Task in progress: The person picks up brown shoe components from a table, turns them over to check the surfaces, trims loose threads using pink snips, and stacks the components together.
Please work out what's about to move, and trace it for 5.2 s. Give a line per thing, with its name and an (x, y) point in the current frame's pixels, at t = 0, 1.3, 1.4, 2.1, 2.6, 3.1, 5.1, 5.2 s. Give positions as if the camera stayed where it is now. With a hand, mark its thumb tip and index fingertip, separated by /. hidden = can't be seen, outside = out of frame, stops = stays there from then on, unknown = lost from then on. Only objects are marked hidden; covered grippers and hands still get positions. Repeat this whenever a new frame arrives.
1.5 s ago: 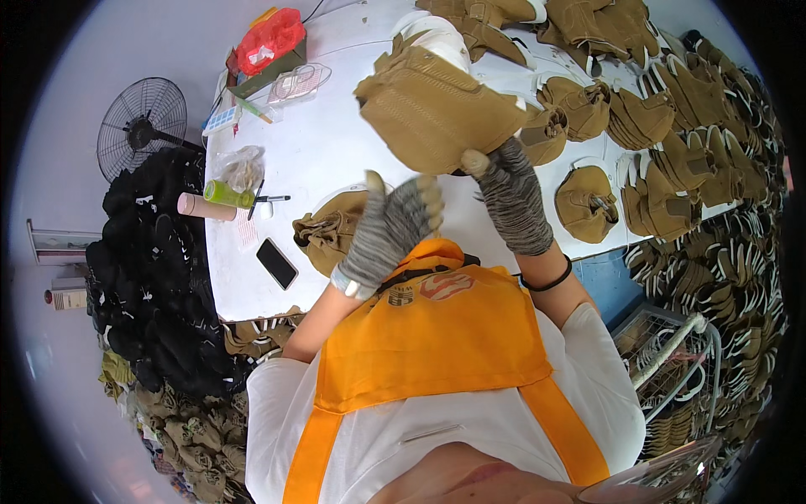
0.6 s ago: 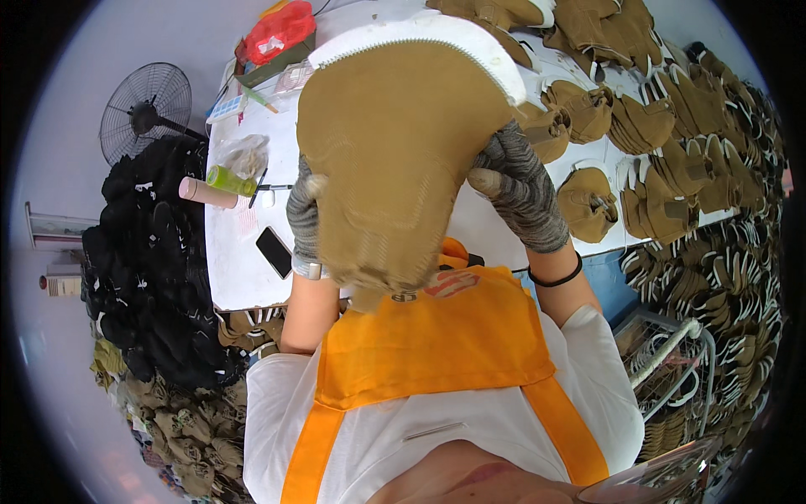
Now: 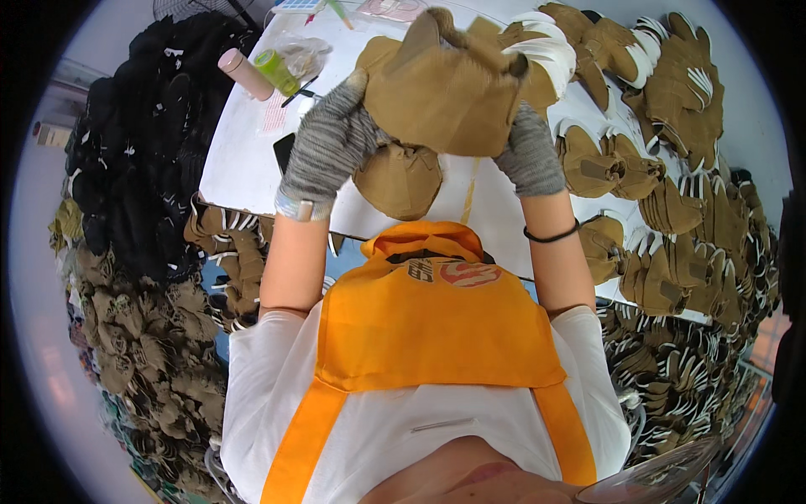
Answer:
brown boot upper: (441, 91) (416, 161) (421, 161) (415, 147) hidden hidden hidden hidden
nested stack of brown boot uppers: (398, 179) (408, 187) (410, 187) (410, 176) (386, 131) (383, 151) (377, 149) (377, 148)
left hand: (363, 84)/(387, 78) (399, 160)/(393, 135) (404, 170)/(390, 134) (421, 157)/(399, 118) (375, 58)/(349, 34) (397, 96)/(385, 82) (383, 95)/(371, 87) (383, 95)/(370, 87)
right hand: (475, 128)/(479, 96) (475, 96)/(448, 90) (450, 115)/(420, 102) (442, 135)/(430, 123) (428, 176)/(412, 176) (427, 185)/(417, 198) (385, 163)/(404, 136) (385, 163)/(403, 138)

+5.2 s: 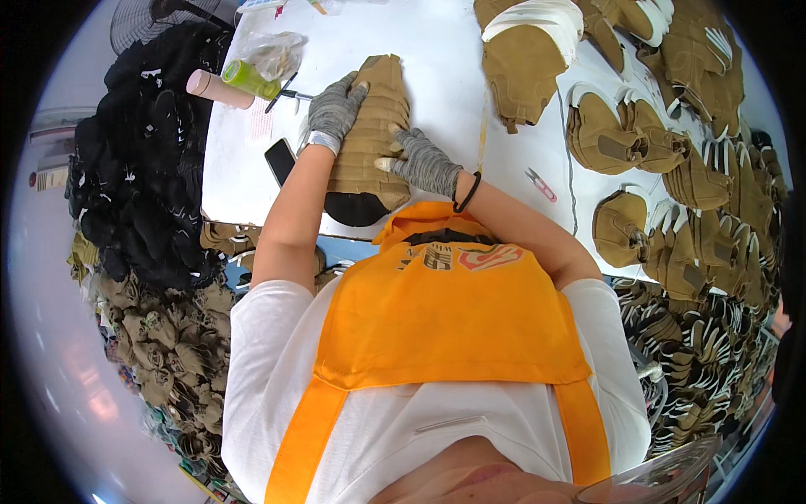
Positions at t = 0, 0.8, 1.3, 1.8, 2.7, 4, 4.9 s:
nested stack of brown boot uppers: (370, 141) (374, 144) (374, 145) (361, 108) (345, 98) stops
stack of brown uppers with white toe edges: (526, 63) (526, 63) (526, 63) (526, 63) (526, 63) (528, 60) (534, 46)
left hand: (365, 84)/(352, 75) (367, 85)/(353, 75) (368, 86)/(355, 76) (419, 57)/(416, 41) (577, 444)/(605, 450) (518, 68)/(492, 45) (512, 38)/(503, 45)
right hand: (377, 165)/(396, 128) (389, 108)/(403, 99) (403, 210)/(412, 162) (399, 156)/(406, 129) (548, 188)/(559, 181) (563, 42)/(550, 55) (527, 104)/(550, 86)

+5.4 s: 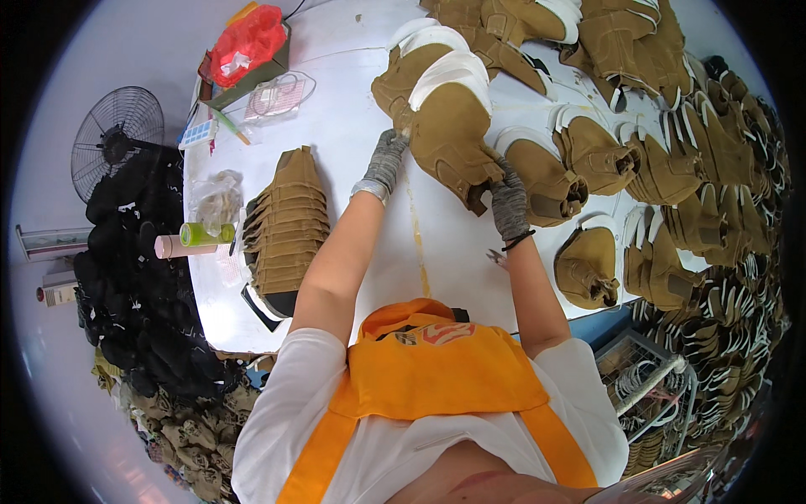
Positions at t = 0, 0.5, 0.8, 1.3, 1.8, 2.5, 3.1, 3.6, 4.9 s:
stack of brown uppers with white toe edges: (450, 126) (449, 137) (454, 131) (452, 127) (449, 125) (422, 250) stops
brown boot upper: hidden hidden hidden (458, 151) (511, 201) (397, 300) (328, 348) (330, 366) (337, 318)
left hand: (407, 132)/(403, 132) (407, 138)/(395, 138) (427, 144)/(408, 134) (427, 133)/(401, 127) (424, 140)/(397, 133) (415, 335)/(406, 287) (367, 370)/(355, 335) (367, 399)/(349, 351) (289, 354)/(325, 285)
right hand: (488, 178)/(489, 155) (489, 196)/(484, 177) (492, 180)/(489, 165) (462, 195)/(473, 197) (550, 228)/(549, 210) (457, 315)/(480, 296) (395, 374)/(397, 383) (431, 390)/(440, 379) (474, 360)/(437, 347)

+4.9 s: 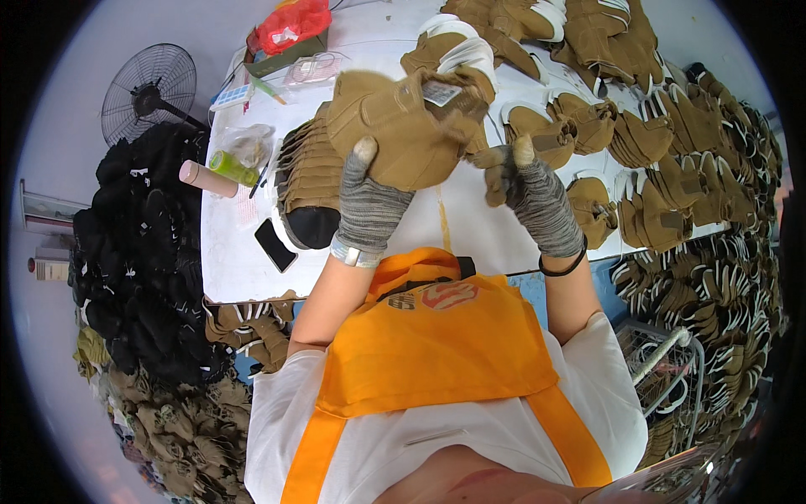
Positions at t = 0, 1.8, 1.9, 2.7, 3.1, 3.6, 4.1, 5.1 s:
brown boot upper: (403, 126) (442, 219) (442, 219) (445, 237) (454, 246) (451, 251) (449, 253) (441, 237)
left hand: (358, 141)/(392, 114) (430, 170)/(429, 162) (423, 166)/(424, 154) (436, 211)/(433, 196) (446, 231)/(430, 219) (448, 235)/(434, 220) (448, 231)/(441, 218) (438, 205)/(423, 199)
right hand: (517, 143)/(481, 168) (439, 198)/(445, 174) (440, 193)/(447, 172) (438, 190)/(447, 186) (450, 159)/(445, 194) (438, 185)/(436, 201) (432, 202)/(437, 200) (426, 178)/(430, 181)

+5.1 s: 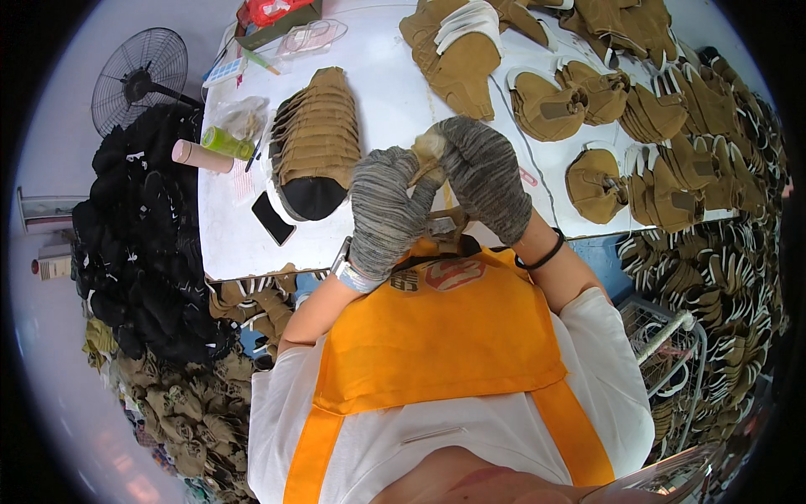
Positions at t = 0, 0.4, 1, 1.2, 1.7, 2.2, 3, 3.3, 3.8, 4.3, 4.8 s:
brown boot upper: (441, 208) (446, 199) (458, 203) (458, 217) (458, 204) (443, 185) (438, 210) (442, 212) (441, 209) stops
pink thread snips: (526, 176) (526, 176) (526, 176) (526, 176) (526, 176) (499, 167) (445, 137) (445, 139) (438, 139) stops
left hand: (438, 174)/(422, 167) (431, 172)/(413, 170) (434, 178)/(428, 154) (438, 178)/(428, 159) (423, 179)/(418, 161) (403, 163)/(395, 142) (422, 185)/(413, 158) (414, 189)/(407, 163) (422, 185)/(415, 157) (428, 189)/(422, 173) (420, 181)/(417, 166)
right hand: (424, 144)/(429, 147) (427, 165)/(423, 128) (438, 138)/(425, 126) (423, 153)/(420, 140) (493, 126)/(496, 121) (502, 167)/(506, 165) (451, 167)/(432, 135) (452, 170)/(432, 146) (448, 166)/(426, 139) (448, 159)/(430, 164) (448, 164)/(425, 136)

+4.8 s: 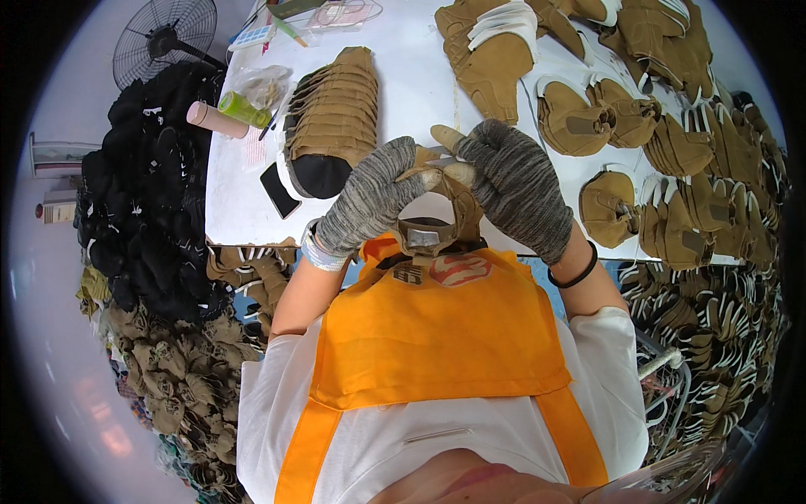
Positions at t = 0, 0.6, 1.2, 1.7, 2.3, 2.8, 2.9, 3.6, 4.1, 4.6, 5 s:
pink thread snips: (445, 160) (457, 143) (447, 158) (458, 144) (448, 154) (444, 160) (444, 160) (446, 158) (460, 149) (455, 162) (453, 161)
left hand: (431, 179)/(430, 163) (436, 187)/(437, 170) (437, 183)/(437, 164) (438, 185)/(438, 166) (441, 184)/(439, 166) (443, 181)/(445, 161) (445, 182)/(447, 163) (442, 180)/(442, 161) (438, 167)/(433, 156) (439, 184)/(437, 160) (443, 186)/(438, 163)
right hand: (461, 168)/(442, 134) (464, 163)/(449, 140) (460, 172)/(447, 138) (470, 158)/(455, 133) (458, 178)/(449, 151) (459, 182)/(437, 149) (459, 182)/(437, 150) (467, 173)/(444, 140) (469, 160)/(452, 130) (477, 174)/(456, 145) (470, 175)/(452, 153)

